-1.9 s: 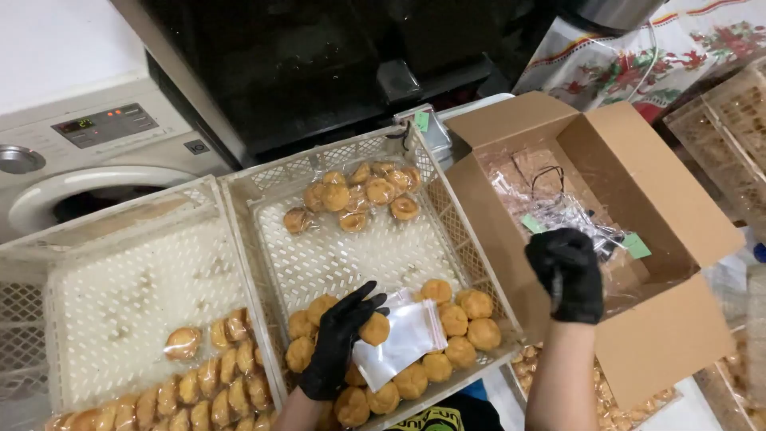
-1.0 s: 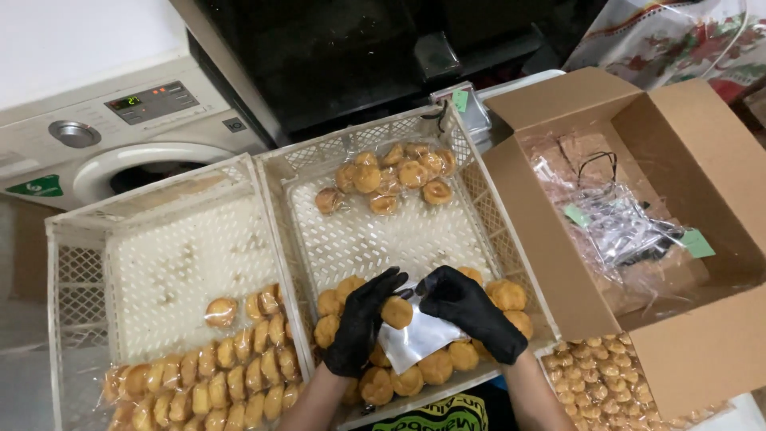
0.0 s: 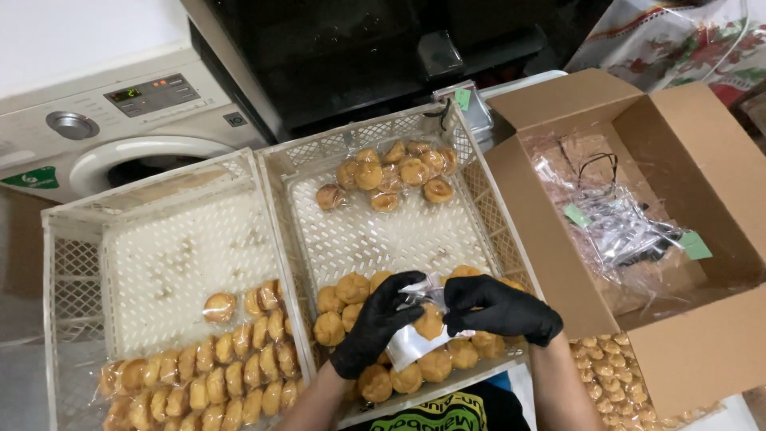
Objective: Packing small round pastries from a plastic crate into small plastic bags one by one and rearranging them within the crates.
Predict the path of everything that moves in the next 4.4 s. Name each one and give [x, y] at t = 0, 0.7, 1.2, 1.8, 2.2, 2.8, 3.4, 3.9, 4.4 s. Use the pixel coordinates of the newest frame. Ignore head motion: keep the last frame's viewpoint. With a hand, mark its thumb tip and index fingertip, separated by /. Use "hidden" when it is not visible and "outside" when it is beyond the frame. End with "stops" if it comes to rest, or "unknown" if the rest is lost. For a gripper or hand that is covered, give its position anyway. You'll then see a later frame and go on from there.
round pastry with clear bag: [427, 320] [321, 229] [321, 229] [325, 257] hidden hidden hidden [218, 312] hidden
bagged round pastry: [219, 308] [219, 308] [219, 308] [219, 308] [219, 308] [213, 298] [234, 302] [237, 297] hidden
left hand: [421, 309]/[419, 276] [407, 289]/[396, 298] [407, 292]/[405, 268] [341, 258]/[339, 214] [167, 295]/[186, 283] [234, 299]/[218, 296] [225, 307]/[237, 285] [235, 304]/[241, 279] [245, 300]/[243, 291]
right hand: [450, 322]/[446, 330] [457, 307]/[458, 281] [442, 313]/[443, 300] [469, 287]/[462, 279] [455, 277]/[449, 271] [452, 278]/[444, 271] [453, 282]/[443, 276] [448, 283]/[439, 275] [330, 205]/[347, 192]

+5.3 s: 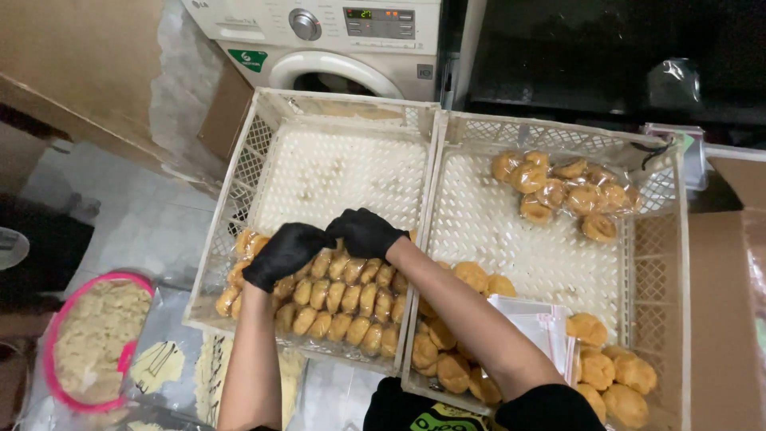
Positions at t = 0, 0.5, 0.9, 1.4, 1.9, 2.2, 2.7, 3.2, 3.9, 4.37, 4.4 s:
bagged round pastry: [386, 221] [337, 241] stops
bagged round pastry: [528, 177] [528, 177] [521, 170] [400, 242] [321, 236] [323, 237] hidden hidden [323, 236] stops
bagged round pastry: [536, 211] [536, 211] [536, 211] [536, 211] [536, 211] [536, 211] [529, 219] [408, 246] [307, 229] hidden hidden
left hand: [328, 238]/[332, 232] [339, 247]/[343, 226] [329, 225]/[334, 205] [399, 248]/[400, 199] [328, 231]/[324, 216] [328, 238]/[326, 224] [339, 228]/[328, 208] [411, 247]/[409, 203] [320, 233]/[312, 218] [340, 227]/[309, 204] [338, 225]/[307, 202]
right hand: [342, 243]/[328, 244] [451, 166]/[444, 161] [521, 169]/[530, 152] [409, 252]/[397, 207] [493, 204]/[489, 191] [536, 195]/[545, 191] [513, 226]/[544, 211] [445, 281]/[454, 204] [488, 268]/[485, 254] [560, 214]/[577, 175] [563, 215]/[578, 176]

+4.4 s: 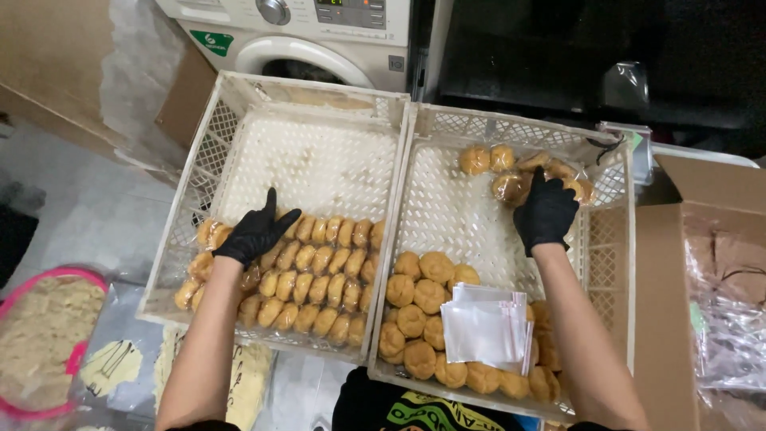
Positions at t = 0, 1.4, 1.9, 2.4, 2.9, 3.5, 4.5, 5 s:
bagged round pastry: [510, 188] [268, 220] [266, 220] stops
bagged round pastry: [474, 159] [474, 159] [459, 177] [371, 215] [249, 214] hidden [244, 220] [244, 220]
bagged round pastry: hidden hidden [507, 189] [507, 189] [507, 189] [509, 189] [227, 214] [227, 213]
left hand: [307, 214]/[275, 191] [273, 222]/[269, 210] [305, 211]/[287, 171] [385, 237]/[375, 183] [258, 215]/[254, 197] [258, 203]/[254, 183] [235, 211]/[237, 184] [234, 207]/[240, 190]
right hand: [527, 207]/[541, 170] [474, 193]/[480, 184] [446, 193]/[463, 158] [413, 242]/[400, 190] [489, 224]/[484, 212] [518, 200]/[533, 179] [402, 294]/[397, 281] [390, 327]/[382, 314]

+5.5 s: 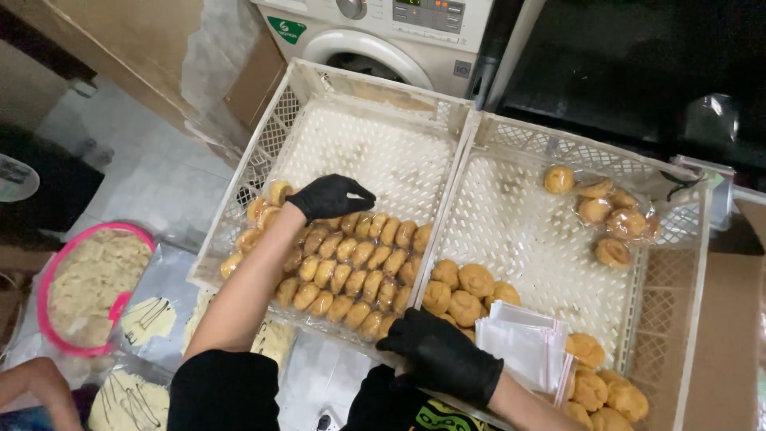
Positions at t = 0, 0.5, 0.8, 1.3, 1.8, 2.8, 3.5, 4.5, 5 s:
bagged round pastry: hidden hidden hidden hidden [594, 251] [426, 207] hidden [426, 210] [426, 210]
bagged round pastry: hidden hidden hidden hidden [548, 219] [548, 219] [521, 212] [413, 202] hidden
left hand: [372, 204]/[373, 201] [358, 192]/[359, 184] [354, 185]/[338, 190] [474, 239]/[463, 194] [574, 270]/[571, 224] [426, 215]/[427, 199] [453, 180]/[456, 150] [419, 210]/[414, 198] [423, 191]/[421, 169]
right hand: [390, 367]/[379, 349] [379, 361]/[381, 344] [423, 327]/[423, 291] [584, 223]/[619, 186] [573, 246]/[580, 215] [593, 249]/[589, 236] [508, 223]/[526, 202] [566, 192]/[595, 185] [549, 179]/[572, 184]

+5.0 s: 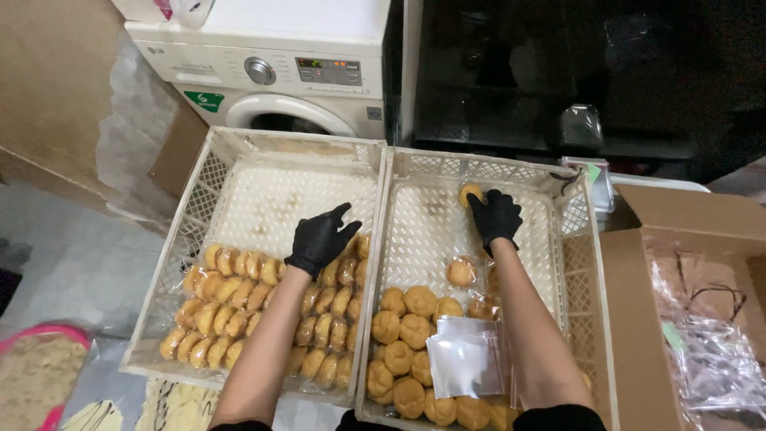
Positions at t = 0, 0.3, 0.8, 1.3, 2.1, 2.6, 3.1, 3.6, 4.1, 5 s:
bagged yellow round pastry: [470, 195] [455, 196] [387, 214] [334, 233] [333, 238] stops
bagged round pastry: [494, 245] [494, 245] [494, 245] [492, 245] [490, 245] [411, 247] [312, 221] [317, 239] stops
bagged round pastry: [499, 278] [499, 278] [499, 278] [499, 278] [499, 278] [499, 278] [499, 278] [499, 278] [495, 265] [297, 214]
left hand: [356, 225]/[351, 206] [391, 218]/[393, 204] [396, 217]/[388, 186] [342, 239]/[340, 216] [380, 233]/[386, 216] [418, 250]/[415, 218] [318, 220]/[313, 210] [319, 241]/[319, 230] [391, 245]/[399, 217] [306, 217]/[300, 201]
right hand: [466, 195]/[487, 195] [444, 202]/[472, 182] [428, 251]/[425, 227] [480, 247]/[483, 237] [480, 251]/[503, 245] [464, 251]/[454, 244] [502, 254]/[497, 243] [511, 254]/[505, 247] [484, 270]/[505, 252] [490, 287]/[492, 272]

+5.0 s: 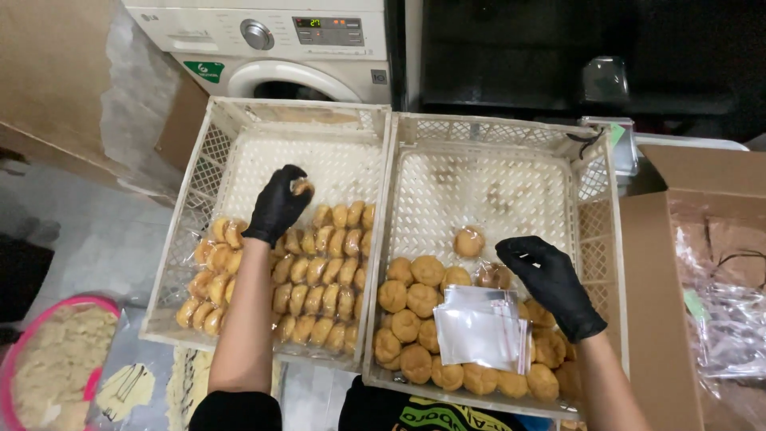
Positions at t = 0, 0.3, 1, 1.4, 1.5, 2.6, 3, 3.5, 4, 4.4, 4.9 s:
bagged round pastry: [302, 188] [308, 211] stops
bagged round pastry: [493, 275] [493, 275] [492, 252] [436, 256] [362, 200] [306, 212] [290, 215] stops
bagged round pastry: [468, 242] [468, 242] [468, 242] [468, 242] [468, 242] [462, 247] [445, 247] [267, 189] [274, 216] [282, 213] [282, 213]
left hand: [311, 191]/[305, 175] [305, 209]/[313, 193] [449, 258]/[462, 222] [433, 250]/[440, 223] [363, 201]/[358, 168] [361, 211]/[366, 189] [454, 250]/[466, 216] [275, 188]/[271, 172] [280, 198]/[281, 186] [467, 307]/[485, 281] [476, 339]/[482, 296]
right hand: [501, 259]/[503, 244] [508, 256]/[513, 245] [490, 265]/[504, 251] [490, 263]/[486, 249] [503, 260]/[497, 251] [466, 254]/[479, 242] [455, 253]/[464, 217] [524, 263]/[528, 248] [547, 260]/[545, 254] [551, 285]/[548, 279] [567, 288]/[558, 282]

